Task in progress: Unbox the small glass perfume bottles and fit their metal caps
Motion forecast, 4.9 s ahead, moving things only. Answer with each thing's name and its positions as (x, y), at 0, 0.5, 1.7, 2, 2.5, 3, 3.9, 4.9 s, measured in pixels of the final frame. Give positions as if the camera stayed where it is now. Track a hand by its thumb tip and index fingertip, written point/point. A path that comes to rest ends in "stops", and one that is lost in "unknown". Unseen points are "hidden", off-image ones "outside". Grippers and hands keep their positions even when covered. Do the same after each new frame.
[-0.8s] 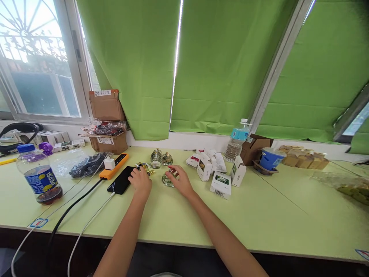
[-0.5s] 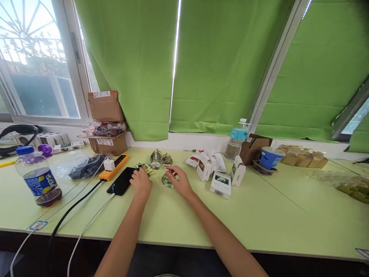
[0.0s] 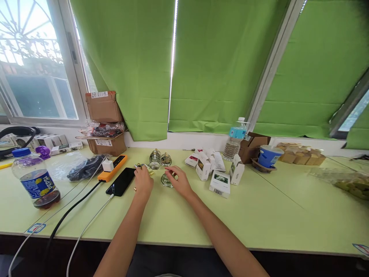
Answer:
small gold metal cap: hidden (155, 170) (162, 173) (162, 172) (162, 172) (158, 168) (165, 172) (165, 173)
left hand: (146, 177)/(147, 171) (159, 166)/(161, 165) (169, 168)/(171, 165) (169, 169)/(170, 164) (168, 168)/(168, 162) (165, 166)/(165, 163) (171, 171)/(173, 167) (171, 175)/(172, 170)
right hand: (168, 173)/(165, 169) (171, 171)/(172, 162) (164, 181)/(167, 179) (164, 181)/(166, 178) (164, 181)/(167, 180) (164, 181)/(169, 182) (166, 181)/(163, 175) (167, 182)/(168, 180)

